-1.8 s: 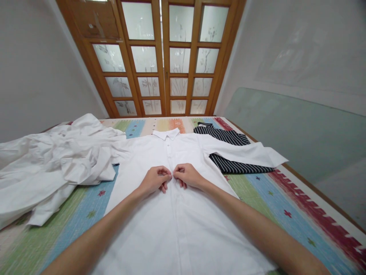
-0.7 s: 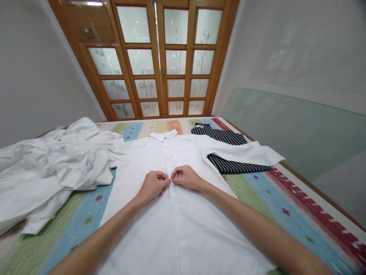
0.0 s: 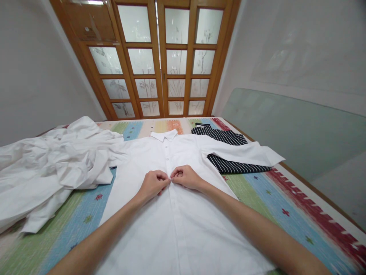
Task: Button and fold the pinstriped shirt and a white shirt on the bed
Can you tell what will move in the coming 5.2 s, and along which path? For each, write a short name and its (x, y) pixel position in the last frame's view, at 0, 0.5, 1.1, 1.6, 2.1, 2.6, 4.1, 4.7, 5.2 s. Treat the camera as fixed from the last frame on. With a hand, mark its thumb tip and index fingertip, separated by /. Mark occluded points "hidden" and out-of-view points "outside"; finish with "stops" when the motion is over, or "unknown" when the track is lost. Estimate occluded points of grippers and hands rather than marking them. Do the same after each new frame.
left hand: (170, 181)/(168, 184) (172, 178)/(169, 182) (173, 178)/(168, 180) (170, 177)/(166, 176) (166, 178)/(168, 177) (164, 177)/(169, 173) (170, 210)/(176, 211) (173, 210)/(175, 212) (174, 208)/(172, 213)
right hand: (173, 181)/(172, 180) (174, 179)/(171, 180) (172, 178)/(173, 181) (173, 178)/(173, 181) (174, 176)/(173, 177) (171, 181)/(165, 178) (180, 252)/(174, 252) (177, 210)/(177, 210) (178, 210)/(179, 211)

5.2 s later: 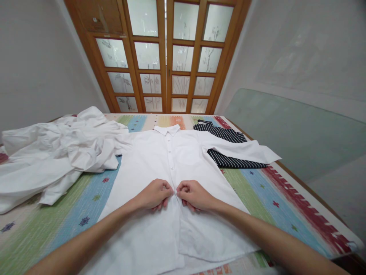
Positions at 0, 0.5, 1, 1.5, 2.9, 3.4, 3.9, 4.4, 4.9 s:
left hand: (174, 193)/(172, 198) (176, 191)/(173, 196) (176, 192)/(173, 194) (181, 191)/(172, 197) (175, 192)/(170, 199) (170, 193)/(169, 199) (167, 190)/(171, 191) (171, 184)/(174, 170) (159, 201)/(165, 180)
right hand: (177, 195)/(178, 196) (178, 193)/(177, 196) (179, 192)/(177, 195) (183, 192)/(176, 194) (176, 193)/(177, 196) (178, 193)/(177, 197) (174, 199)/(177, 200) (168, 250)/(162, 235) (167, 261)/(158, 254)

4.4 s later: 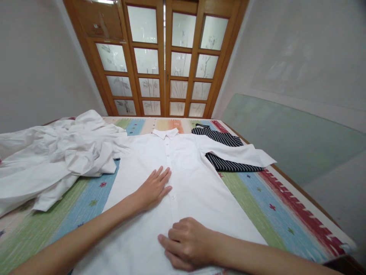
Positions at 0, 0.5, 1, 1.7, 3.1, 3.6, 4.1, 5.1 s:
left hand: (170, 187)/(173, 173) (157, 206)/(164, 184) (150, 204)/(160, 187) (175, 175)/(176, 164) (175, 175)/(176, 165) (175, 175)/(175, 165) (174, 175)/(175, 165) (157, 161)/(166, 151)
right hand: (167, 257)/(161, 241) (165, 268)/(157, 261) outside/(172, 271) (198, 179)/(191, 171) (219, 142)/(227, 134) unknown

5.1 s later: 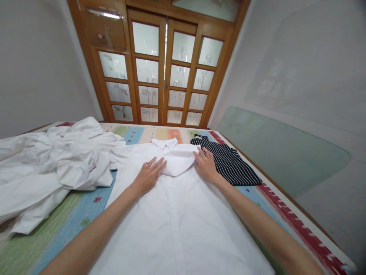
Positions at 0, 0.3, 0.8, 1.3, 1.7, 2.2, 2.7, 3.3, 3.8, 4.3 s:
left hand: (156, 173)/(167, 163) (161, 176)/(174, 169) (159, 174)/(164, 172) (163, 177)/(164, 182) (159, 174)/(163, 174) (156, 175)/(156, 167) (153, 178)/(159, 175) (164, 177)/(160, 178) stops
right hand: (197, 163)/(194, 153) (202, 160)/(199, 155) (204, 159)/(202, 158) (201, 162)/(199, 163) (205, 158)/(203, 156) (201, 158)/(200, 157) (203, 162)/(200, 161) (200, 147)/(196, 146) (191, 146)/(193, 147) (192, 145)/(194, 147)

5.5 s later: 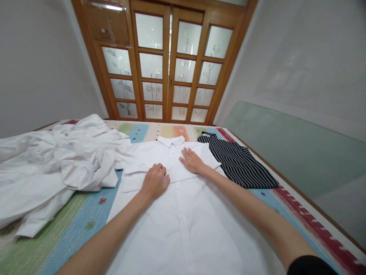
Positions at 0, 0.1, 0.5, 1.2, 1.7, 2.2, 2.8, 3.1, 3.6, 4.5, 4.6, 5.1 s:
left hand: (167, 175)/(166, 177) (167, 175)/(166, 177) (167, 175)/(166, 177) (167, 175)/(166, 177) (155, 163)/(152, 161) (151, 158)/(149, 159) (150, 156)/(147, 158) stops
right hand: (180, 159)/(182, 152) (187, 158)/(191, 151) (205, 147)/(209, 144) (208, 146)/(209, 139) (209, 145)/(209, 140) (208, 147)/(209, 144) (211, 147)/(210, 145) (210, 147)/(210, 147) (209, 154)/(212, 151) (218, 168)/(216, 160) (217, 168)/(216, 160) (218, 163)/(216, 163)

